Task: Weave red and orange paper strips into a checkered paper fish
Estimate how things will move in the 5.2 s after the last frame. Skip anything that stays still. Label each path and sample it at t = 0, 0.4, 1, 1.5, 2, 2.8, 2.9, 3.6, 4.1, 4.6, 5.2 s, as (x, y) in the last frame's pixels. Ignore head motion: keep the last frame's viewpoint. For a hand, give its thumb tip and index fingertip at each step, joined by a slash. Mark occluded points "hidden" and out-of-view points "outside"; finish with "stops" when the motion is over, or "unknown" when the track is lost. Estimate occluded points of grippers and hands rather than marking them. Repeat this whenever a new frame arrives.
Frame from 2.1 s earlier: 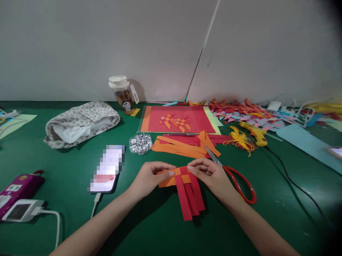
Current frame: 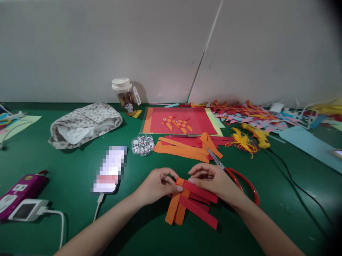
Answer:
woven red and orange paper strips: (186, 197) (188, 196) (189, 195) (189, 194) (194, 191) (195, 193) (195, 194) (185, 174) (182, 165) (177, 180) (174, 177)
left hand: (185, 189)/(178, 182) (185, 187)/(177, 181) (188, 187)/(178, 185) (186, 182)/(184, 181) (184, 181)/(183, 185) (185, 186)/(187, 183) (186, 187)/(189, 183) (180, 174)/(178, 172) (181, 173)/(180, 165) (181, 174)/(180, 175) (175, 167)/(174, 165)
right hand: (189, 179)/(190, 176) (188, 177)/(191, 175) (188, 183)/(184, 173) (186, 179)/(188, 170) (191, 172)/(195, 162) (191, 176)/(193, 165) (191, 174)/(194, 165) (220, 149)/(205, 150) (190, 173)/(188, 168) (184, 186)/(182, 180) (191, 172)/(194, 175)

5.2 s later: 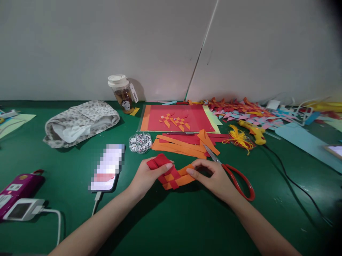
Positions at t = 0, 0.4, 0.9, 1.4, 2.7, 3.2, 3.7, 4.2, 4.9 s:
woven red and orange paper strips: (171, 174) (173, 179) (176, 176) (174, 182) (188, 185) (191, 185) (192, 180) (186, 177) (188, 180)
left hand: (172, 164)/(172, 162) (177, 171)/(177, 169) (179, 173)/(177, 167) (177, 173)/(176, 173) (185, 191)/(179, 184) (186, 190)/(182, 186) (184, 192)/(183, 182) (173, 167)/(172, 161) (178, 172)/(182, 166)
right hand: (188, 169)/(191, 172) (183, 178)/(182, 172) (182, 178)/(182, 169) (180, 180)/(180, 177) (185, 176)/(189, 179) (182, 175)/(183, 160) (186, 169)/(190, 159) (191, 163)/(196, 154) (192, 162)/(194, 153)

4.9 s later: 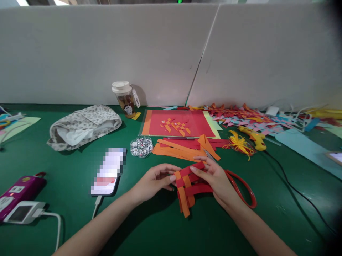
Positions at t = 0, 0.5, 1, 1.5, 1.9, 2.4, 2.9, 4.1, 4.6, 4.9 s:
woven red and orange paper strips: (189, 186) (190, 186) (189, 189) (188, 191) (189, 191) (188, 195) (190, 193) (185, 194) (177, 169) (179, 174)
left hand: (179, 177)/(182, 171) (177, 174)/(180, 169) (178, 175)/(179, 173) (180, 179)/(179, 178) (180, 177)/(180, 175) (181, 186)/(185, 175) (182, 185)/(183, 176) (183, 190)/(180, 184) (173, 168)/(170, 164) (180, 181)/(174, 172)
right hand: (193, 167)/(195, 158) (193, 168)/(194, 160) (190, 175)/(192, 165) (188, 175)/(190, 171) (188, 174)/(190, 172) (186, 176)/(187, 172) (187, 175)/(187, 173) (198, 163)/(192, 158) (188, 172)/(187, 172) (188, 171)/(190, 172)

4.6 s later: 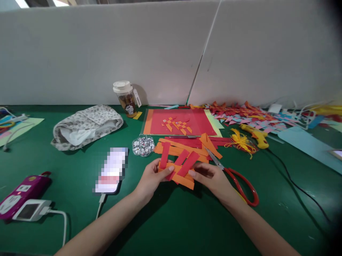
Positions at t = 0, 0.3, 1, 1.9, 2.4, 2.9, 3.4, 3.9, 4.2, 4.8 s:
woven red and orange paper strips: (178, 168) (181, 172) (175, 186) (175, 183) (174, 182) (183, 167) (184, 169) (184, 171) (184, 172) (187, 182)
left hand: (174, 167)/(172, 163) (182, 179)/(176, 171) (181, 174)/(176, 178) (177, 172)/(175, 175) (174, 166)/(170, 157) (179, 177)/(171, 154) (178, 184)/(174, 155) (180, 183)/(173, 165) (181, 185)/(173, 168) (177, 196)/(178, 175)
right hand: (190, 170)/(189, 171) (190, 170)/(192, 170) (181, 180)/(181, 178) (181, 187)/(181, 174) (181, 187)/(180, 185) (188, 171)/(193, 170) (189, 172)/(193, 168) (189, 173)/(191, 168) (188, 176)/(191, 171) (194, 168)/(194, 163)

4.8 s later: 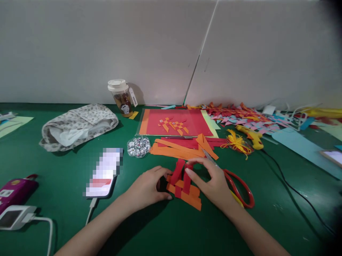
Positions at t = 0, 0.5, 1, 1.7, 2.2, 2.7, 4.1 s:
left hand: (173, 199)/(174, 176) (176, 197)/(174, 184) (175, 197)/(174, 188) (180, 191)/(178, 175) (185, 218)/(186, 176) (189, 218)/(192, 179) (170, 180)/(180, 175)
right hand: (190, 169)/(190, 165) (179, 170)/(181, 160) (174, 174)/(176, 161) (194, 175)/(197, 179) (187, 181)/(189, 177) (188, 182)/(194, 181) (191, 202)/(184, 198)

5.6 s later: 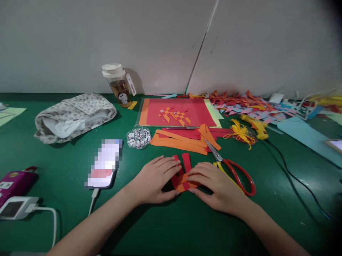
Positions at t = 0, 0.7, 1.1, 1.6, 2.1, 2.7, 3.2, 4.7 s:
left hand: (181, 192)/(184, 169) (183, 193)/(182, 159) (183, 193)/(185, 164) (183, 209)/(191, 192) (190, 201)/(195, 174) (189, 192)/(194, 169) (186, 187)/(191, 170) (174, 169)/(173, 158)
right hand: (193, 187)/(188, 182) (186, 182)/(182, 160) (192, 178)/(190, 159) (193, 177)/(194, 158) (197, 171)/(195, 155) (199, 167)/(197, 154) (197, 175)/(198, 175) (200, 178)/(200, 177)

